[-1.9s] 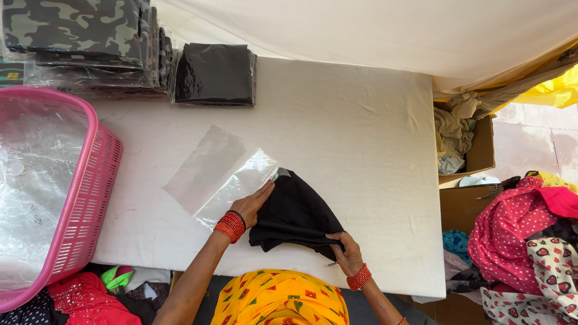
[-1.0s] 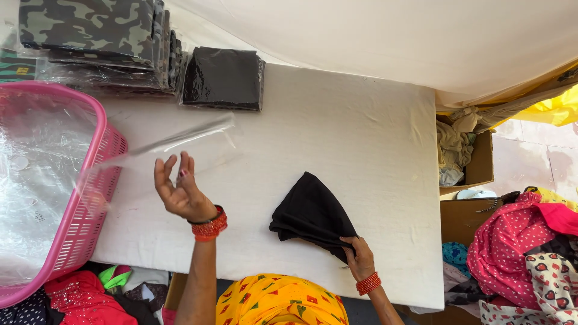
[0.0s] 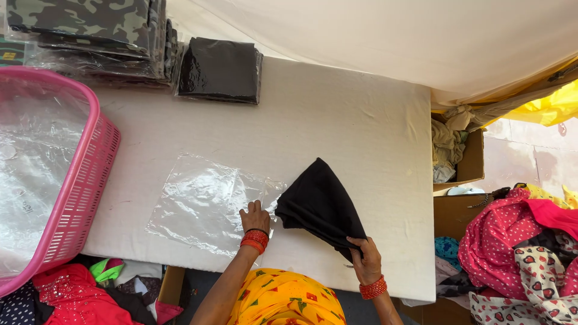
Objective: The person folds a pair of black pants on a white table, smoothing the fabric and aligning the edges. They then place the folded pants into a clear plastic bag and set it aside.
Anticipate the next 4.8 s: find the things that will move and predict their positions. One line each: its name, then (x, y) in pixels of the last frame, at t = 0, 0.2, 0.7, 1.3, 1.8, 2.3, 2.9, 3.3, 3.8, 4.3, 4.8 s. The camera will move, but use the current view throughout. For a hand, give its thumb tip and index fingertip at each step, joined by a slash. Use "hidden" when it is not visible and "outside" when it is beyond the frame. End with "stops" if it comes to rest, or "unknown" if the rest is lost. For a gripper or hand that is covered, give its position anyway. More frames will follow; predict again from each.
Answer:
black pants: (321, 206) (299, 211) (310, 214) (294, 222) (293, 218) (290, 215) (293, 214) (294, 212) (287, 213) (297, 224) (286, 224)
clear plastic bag: (215, 206) (209, 205) (215, 212) (224, 195) (226, 179) (219, 177) (222, 183) (224, 177) (218, 182) (217, 184) (219, 178)
left hand: (263, 223)/(262, 223) (258, 231)/(259, 215) (252, 222)/(257, 204) (265, 212)/(272, 197) (258, 218)/(273, 191) (239, 232)/(255, 201) (258, 226)/(252, 198) (255, 222)/(256, 196) (254, 208)/(252, 200) (256, 208)/(249, 200) (240, 217)/(251, 195)
right hand: (353, 246)/(351, 239) (339, 248)/(335, 242) (343, 253)/(341, 246) (332, 257)/(329, 250) (324, 254)/(322, 247) (317, 248)/(318, 241) (307, 249)/(307, 241) (310, 245)/(311, 239) (314, 259)/(311, 247) (317, 205)/(330, 193) (282, 256)/(288, 234)

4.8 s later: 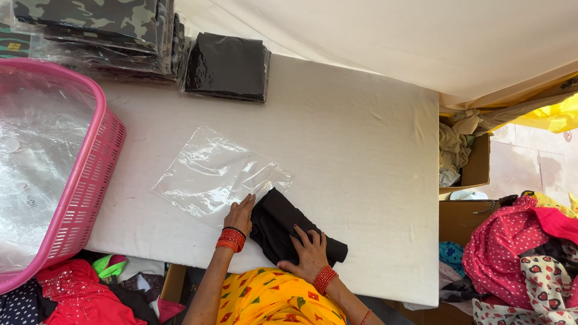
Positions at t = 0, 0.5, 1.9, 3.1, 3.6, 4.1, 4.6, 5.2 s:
black pants: (289, 226) (289, 224) (289, 222) (276, 202) (254, 188) (265, 197) (260, 201) (254, 194)
clear plastic bag: (222, 178) (220, 181) (241, 184) (263, 179) (254, 191) (260, 195) stops
left hand: (243, 218)/(254, 196) (246, 218)/(256, 199) (272, 219)/(277, 199) (287, 234)/(302, 212) (288, 236)/(299, 211) (283, 249)/(298, 226) (285, 243)/(292, 220) (285, 247)/(297, 223)
right hand: (285, 257)/(291, 236) (307, 256)/(296, 234) (306, 251)/(298, 229) (295, 236)/(294, 213) (280, 220)/(273, 194) (306, 223)/(300, 205) (293, 234)/(308, 222) (275, 233)/(271, 224)

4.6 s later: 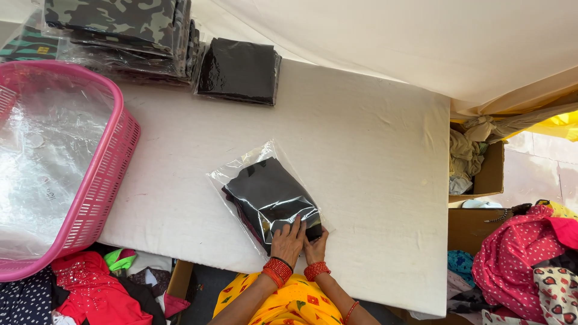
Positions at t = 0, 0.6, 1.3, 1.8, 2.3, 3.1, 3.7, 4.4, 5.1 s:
black pants: (271, 200) (265, 193) (272, 202) (276, 198) (281, 197) (263, 202) (267, 193) (260, 202) (256, 190)
clear plastic bag: (268, 199) (268, 195) (274, 202) (279, 200) (281, 198) (266, 201) (270, 195) (262, 203) (259, 194)
left hand: (294, 243)/(301, 221) (294, 247)/(307, 224) (302, 253)/(317, 227) (303, 255)/(314, 230) (295, 253)/(304, 230) (287, 261)/(291, 229) (290, 250)/(298, 218) (289, 256)/(295, 233) (274, 208)/(257, 188)
right hand: (302, 234)/(318, 224) (285, 233)/(281, 225) (282, 224)/(277, 205) (272, 190)/(278, 171) (274, 185)/(288, 162) (233, 221)/(220, 212) (262, 183)/(266, 158) (241, 204)/(231, 183) (271, 199)/(271, 177)

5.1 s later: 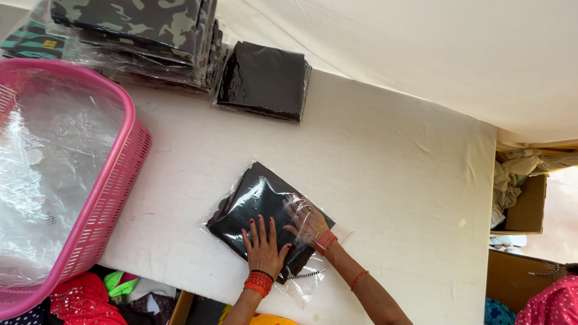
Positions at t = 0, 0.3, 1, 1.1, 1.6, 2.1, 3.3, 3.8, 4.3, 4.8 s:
black pants: (269, 218) (269, 221) (271, 218) (271, 221) (274, 224) (266, 220) (253, 214) (252, 221) (266, 215) (304, 212)
clear plastic bag: (273, 224) (273, 227) (274, 223) (275, 225) (278, 227) (270, 224) (256, 221) (255, 226) (268, 221) (303, 219)
left hand: (289, 243)/(272, 219) (288, 251)/(264, 227) (266, 237)/(247, 220) (260, 229)/(247, 213) (289, 245)/(286, 222) (305, 284)/(296, 251) (279, 263)/(271, 237) (244, 272)/(219, 258) (256, 280)/(237, 256) (266, 262)/(250, 241)
right hand: (285, 229)/(286, 203) (288, 228)/(289, 201) (292, 243)/(299, 224) (292, 259)/(289, 236) (288, 264)/(287, 255) (227, 244)/(222, 216) (287, 248)/(287, 221) (326, 246)/(327, 238) (322, 237)/(327, 236) (341, 268)/(349, 259)

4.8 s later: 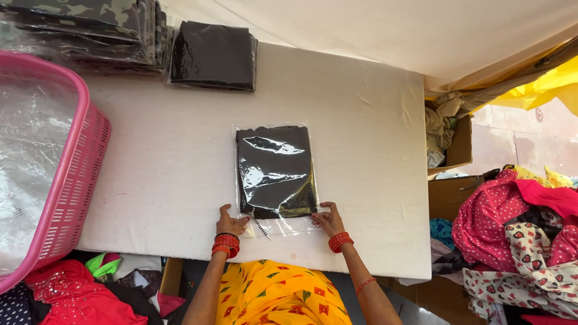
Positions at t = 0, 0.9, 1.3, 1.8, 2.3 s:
black pants: (275, 172) (275, 168) (266, 183) (263, 177) (259, 181)
clear plastic bag: (275, 178) (275, 169) (266, 183) (263, 177) (259, 181)
left hand: (248, 220)/(230, 206) (232, 210)/(229, 199) (214, 209)/(207, 201) (244, 212)/(227, 198) (258, 192)/(237, 176)
right hand: (315, 214)/(321, 205) (321, 212)/(317, 201) (287, 241)/(285, 239) (266, 221)/(260, 211) (294, 181)/(299, 160)

